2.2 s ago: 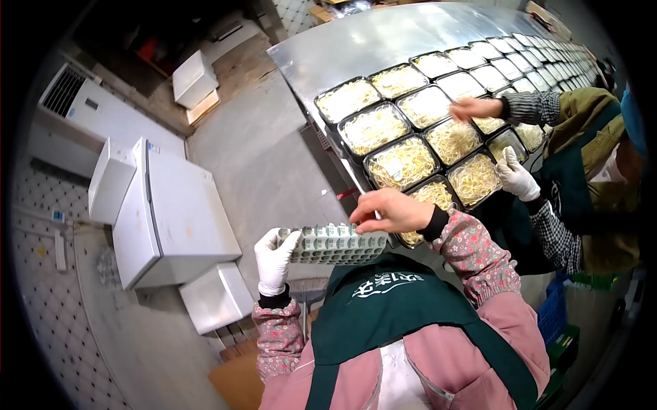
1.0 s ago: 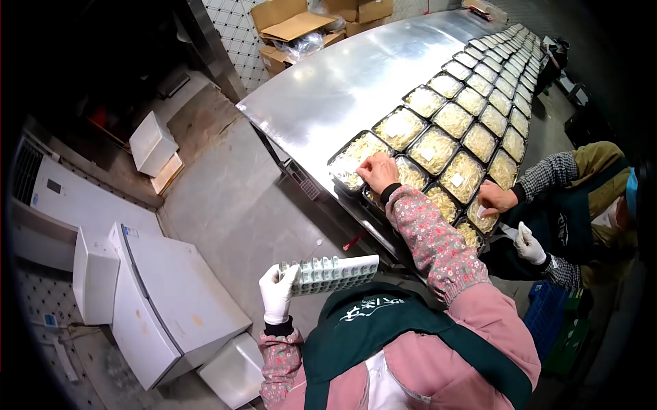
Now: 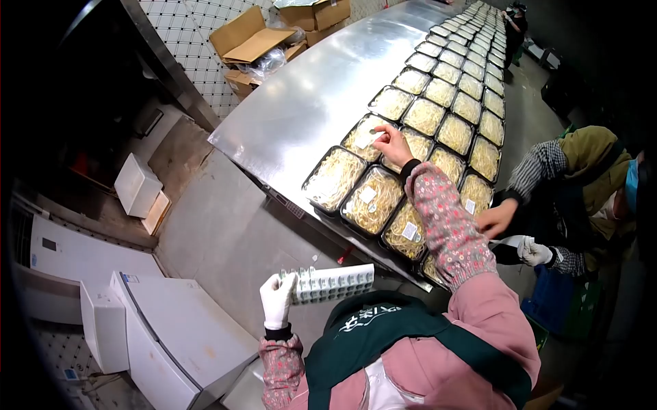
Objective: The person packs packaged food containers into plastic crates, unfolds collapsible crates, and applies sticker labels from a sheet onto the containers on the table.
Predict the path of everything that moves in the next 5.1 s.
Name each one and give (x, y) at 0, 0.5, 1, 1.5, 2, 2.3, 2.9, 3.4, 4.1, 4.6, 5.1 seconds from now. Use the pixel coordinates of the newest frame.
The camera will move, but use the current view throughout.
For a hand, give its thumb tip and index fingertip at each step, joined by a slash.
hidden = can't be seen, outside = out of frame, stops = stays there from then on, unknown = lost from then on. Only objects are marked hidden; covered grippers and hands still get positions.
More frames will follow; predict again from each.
sheet of green stickers: (328, 284) (327, 286) (377, 272) (398, 274) (403, 274) (410, 270) (424, 269) (432, 268) (463, 266) (485, 266) (484, 251)
left hand: (292, 275)/(293, 282) (286, 279)/(288, 283) (338, 252)/(337, 258) (358, 253)/(358, 258) (366, 257)/(366, 263) (373, 251)/(374, 254) (395, 241)/(391, 253) (397, 242)/(397, 253) (437, 232)/(433, 244) (476, 240)/(469, 245) (472, 231)/(466, 235)
right hand: (372, 145)/(373, 134) (391, 137)/(394, 123) (414, 160)/(418, 160) (417, 158)/(421, 158) (412, 161)/(417, 160) (413, 164)/(409, 162) (448, 185)/(445, 180) (461, 177)/(465, 168) (485, 203)/(488, 199) (480, 233)/(476, 229) (507, 169)/(505, 166)

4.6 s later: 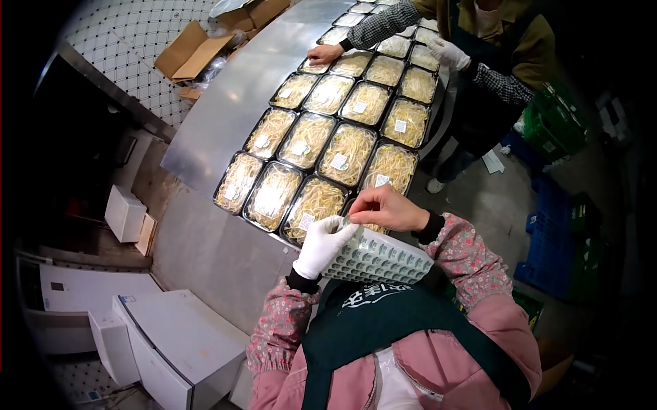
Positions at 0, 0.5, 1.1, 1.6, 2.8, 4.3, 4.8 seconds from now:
sheet of green stickers: (376, 257) (386, 237) (394, 196) (378, 190) (373, 163) (348, 168) (343, 149)
left hand: (355, 228)/(351, 234) (361, 216)/(356, 220) (363, 208)/(362, 209) (337, 204)/(335, 203) (317, 171)/(320, 172) (297, 185)/(303, 190) (295, 158)/(302, 163)
right hand: (355, 220)/(353, 215) (418, 130)/(417, 126) (396, 103)/(398, 101) (367, 102)/(372, 97) (368, 119)/(375, 125) (291, 90)/(297, 90) (306, 88)/(301, 94)

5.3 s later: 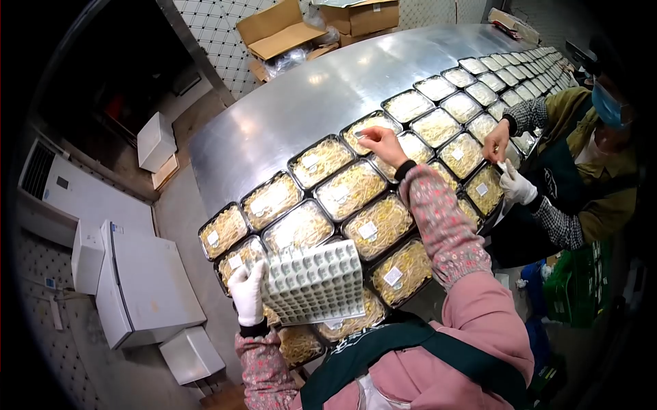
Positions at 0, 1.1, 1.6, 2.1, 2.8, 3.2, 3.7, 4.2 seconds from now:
sheet of green stickers: (313, 283) (339, 281) (367, 279) (396, 287) (389, 286) (407, 289) (418, 301) (448, 284)
left hand: (260, 263)/(264, 270) (275, 266)/(276, 277) (327, 246)/(326, 249) (374, 243)/(372, 249) (357, 249)/(357, 252) (377, 251)/(378, 255) (406, 256)/(401, 266) (431, 243)/(431, 251)
right hand: (359, 144)/(359, 138) (397, 164)/(405, 161) (405, 213)/(401, 211) (428, 245)/(425, 241) (451, 191)/(458, 185) (451, 239)/(460, 237) (436, 266)/(432, 252) (495, 196)/(497, 189)

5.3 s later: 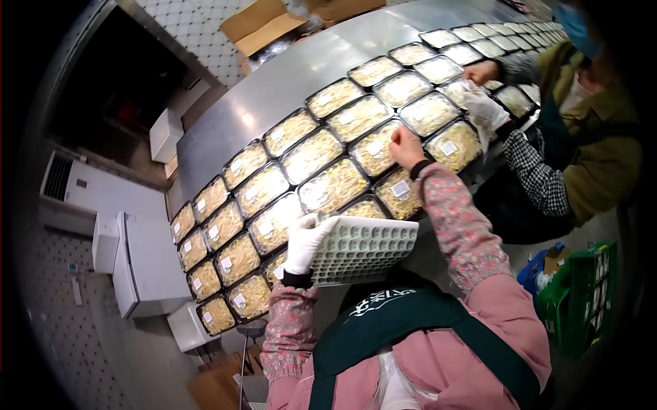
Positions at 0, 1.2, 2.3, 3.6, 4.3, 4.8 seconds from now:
sheet of green stickers: (361, 251) (322, 210) (308, 208) (493, 236) (439, 204) (423, 184)
left hand: (335, 219)/(332, 226) (286, 192)/(288, 190) (254, 203)/(259, 199) (468, 199)/(466, 203) (401, 182)/(398, 183) (387, 163)/(385, 164)
right hand: (384, 144)/(391, 142) (348, 120)/(354, 111) (329, 106)/(331, 102) (539, 207)/(536, 189) (458, 153)/(458, 142) (436, 118)/(440, 122)

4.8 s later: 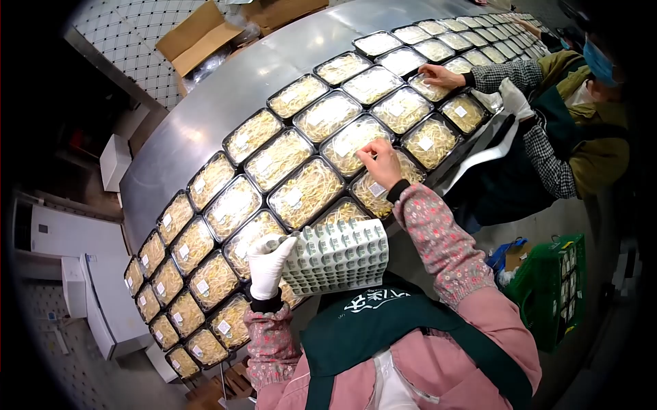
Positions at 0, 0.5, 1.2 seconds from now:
sheet of green stickers: (335, 257) (319, 245) (326, 219)
left hand: (291, 239)/(290, 240) (282, 225)/(280, 227) (282, 207)/(282, 211)
right hand: (360, 154)/(366, 157) (347, 163)/(345, 163) (321, 122)/(323, 113)

